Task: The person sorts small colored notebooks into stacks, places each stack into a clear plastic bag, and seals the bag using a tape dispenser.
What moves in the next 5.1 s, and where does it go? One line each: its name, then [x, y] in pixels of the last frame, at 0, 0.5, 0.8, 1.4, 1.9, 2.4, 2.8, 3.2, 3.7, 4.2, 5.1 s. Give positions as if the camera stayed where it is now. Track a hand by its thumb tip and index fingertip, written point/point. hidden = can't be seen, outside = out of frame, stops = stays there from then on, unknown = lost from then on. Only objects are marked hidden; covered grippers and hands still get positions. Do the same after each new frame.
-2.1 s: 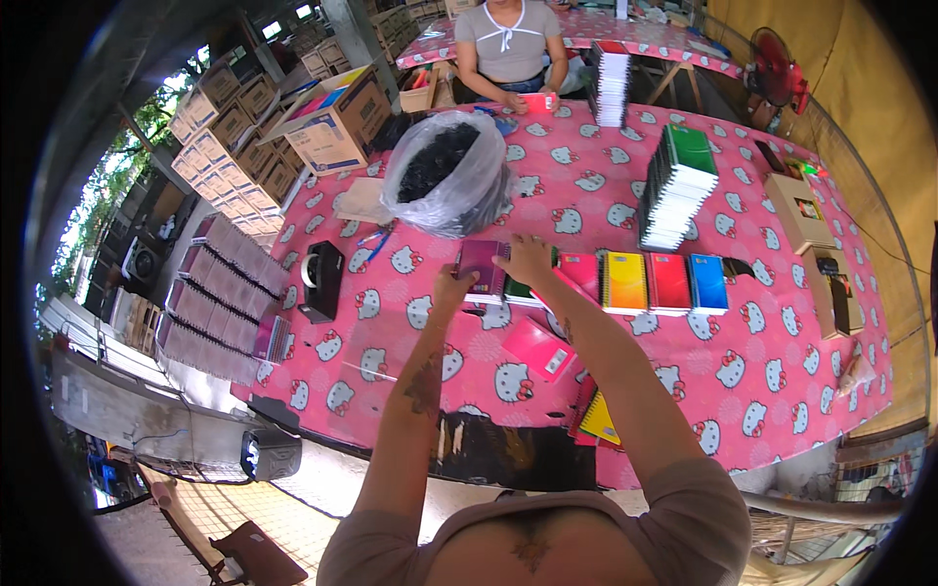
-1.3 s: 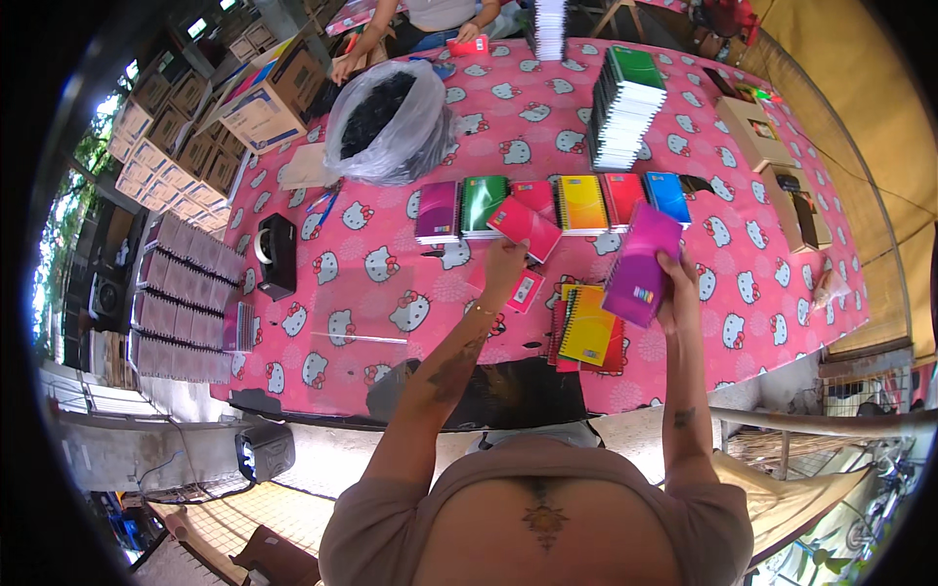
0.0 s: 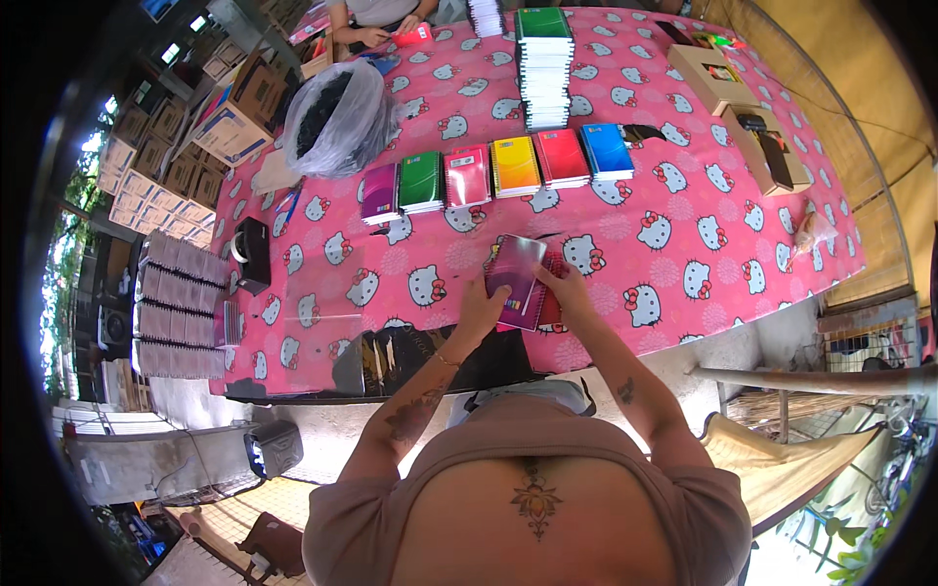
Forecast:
purple spiral notebooks: [514, 278] [477, 315] hidden hidden hidden hidden hidden hidden hidden hidden hidden
stack of assorted colored spiral notebooks: [539, 302] [477, 338] [422, 328] [435, 325] [433, 330] [392, 322] [318, 312] [313, 315] stops
left hand: [506, 285]/[496, 276] [457, 348]/[460, 313] [435, 352]/[420, 303] [451, 352]/[437, 297] [441, 353]/[421, 289] [397, 329]/[373, 298] [312, 298]/[326, 307] [306, 300]/[313, 308] [303, 317]/[310, 324] [306, 352]/[306, 344] [332, 265]/[332, 264]
right hand: [533, 270]/[540, 266] [485, 302]/[481, 301] [439, 366]/[453, 290] [433, 348]/[472, 287] [441, 348]/[463, 303] [414, 334]/[426, 288] [374, 337]/[369, 288] [357, 311]/[368, 301] [369, 328]/[375, 315] [350, 357]/[351, 347] [317, 352]/[311, 327]

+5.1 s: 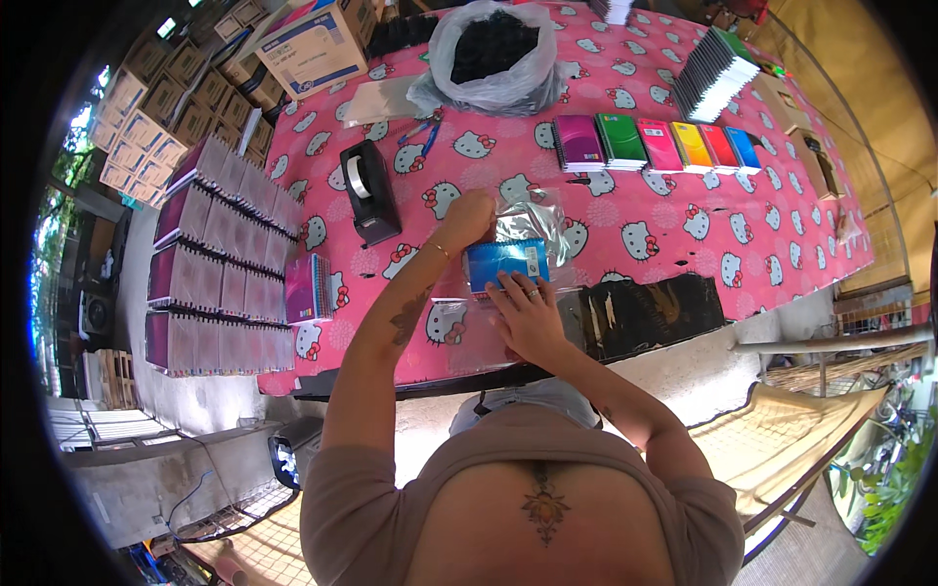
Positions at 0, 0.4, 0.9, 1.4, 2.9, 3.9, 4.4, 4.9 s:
clear plastic wrapping sheet: [510, 248] [513, 247] [512, 259] [505, 269] [504, 262] [510, 250] [511, 261] [507, 261]
left hand: [493, 215]/[488, 214] [497, 211]/[498, 198] [502, 230]/[500, 225] [501, 275]/[505, 258] [364, 241]/[363, 245] [485, 282]/[483, 267] [362, 215]/[357, 210] [376, 235]/[377, 230]
right hand: [496, 319]/[493, 286] [499, 317]/[493, 285] [503, 313]/[493, 284] [499, 314]/[494, 284] [524, 293]/[518, 271] [514, 189]/[508, 213] [527, 270]/[519, 247] [497, 279]/[485, 249]

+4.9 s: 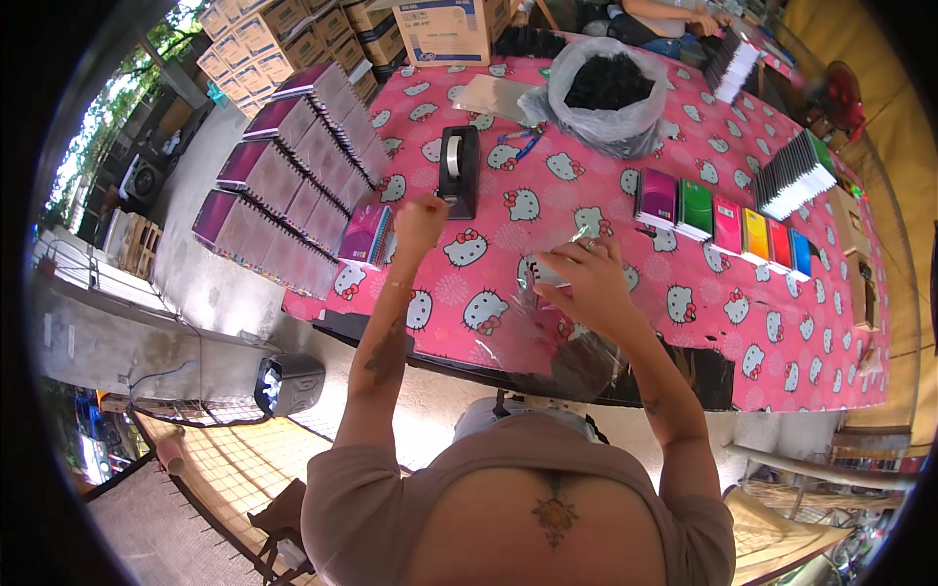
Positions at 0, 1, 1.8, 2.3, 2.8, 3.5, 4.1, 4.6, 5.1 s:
stack of assorted colored spiral notebooks: [560, 278] [552, 283] [551, 287] [561, 278] [548, 278] [554, 282] [553, 290] [557, 287] [557, 298]
clear plastic wrapping sheet: [560, 274] [555, 274] [552, 280] [565, 271] [551, 271] [559, 276] [558, 283] [558, 281] [558, 294]
left hand: [444, 214]/[446, 210] [556, 251]/[546, 211] [539, 283]/[541, 260] [525, 234]/[511, 216] [439, 186]/[437, 184] [557, 254]/[549, 237] [567, 286]/[558, 237] [536, 290]/[521, 255] [436, 193]/[431, 189]
right hand: [545, 289]/[544, 258] [572, 292]/[566, 258] [563, 281]/[560, 264] [568, 266]/[581, 239] [563, 263]/[574, 241] [566, 267]/[581, 240] [568, 295]/[572, 289] [561, 308]/[570, 268] [552, 301]/[557, 272]

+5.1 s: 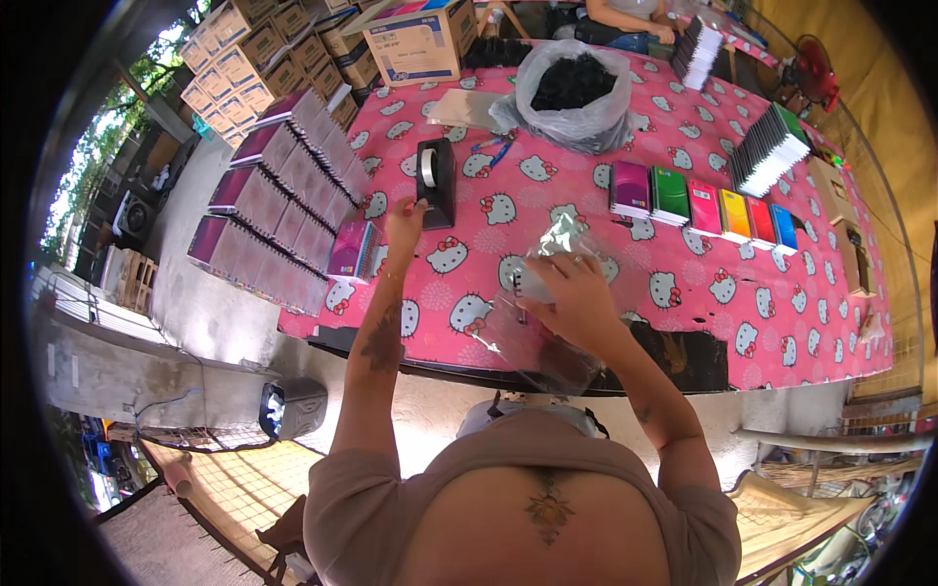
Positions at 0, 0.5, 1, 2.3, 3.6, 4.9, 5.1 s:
stack of assorted colored spiral notebooks: [542, 289] [549, 292] [545, 296] [549, 297] [553, 304] [542, 295] [545, 292]
left hand: [429, 202]/[424, 198] [429, 218]/[429, 215] [513, 278]/[523, 270] [546, 272]/[553, 263] [540, 294]/[547, 280] [421, 217]/[421, 220] [483, 224]/[477, 222]
right hand: [537, 292]/[540, 264] [524, 299]/[529, 274] [546, 303]/[555, 264] [553, 327]/[543, 289] [556, 303]/[554, 282] [551, 281]/[559, 266] [559, 281]/[567, 265]

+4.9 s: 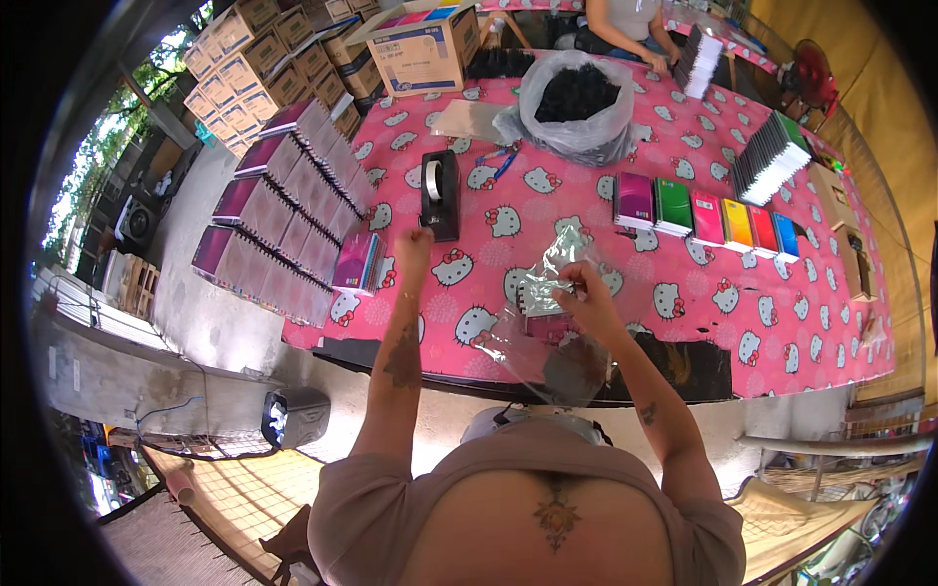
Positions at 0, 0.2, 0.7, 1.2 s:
stack of assorted colored spiral notebooks: [547, 308] [550, 304] [546, 303] [385, 256]
clear plastic wrapping sheet: [547, 299] [551, 297] [546, 297] [385, 256]
left hand: [426, 230]/[426, 233] [489, 238]/[482, 235] [544, 286]/[540, 278] [363, 265]/[371, 278]
right hand: [556, 294]/[564, 278] [563, 294]/[571, 278] [560, 291]/[568, 267] [579, 351]/[601, 311]

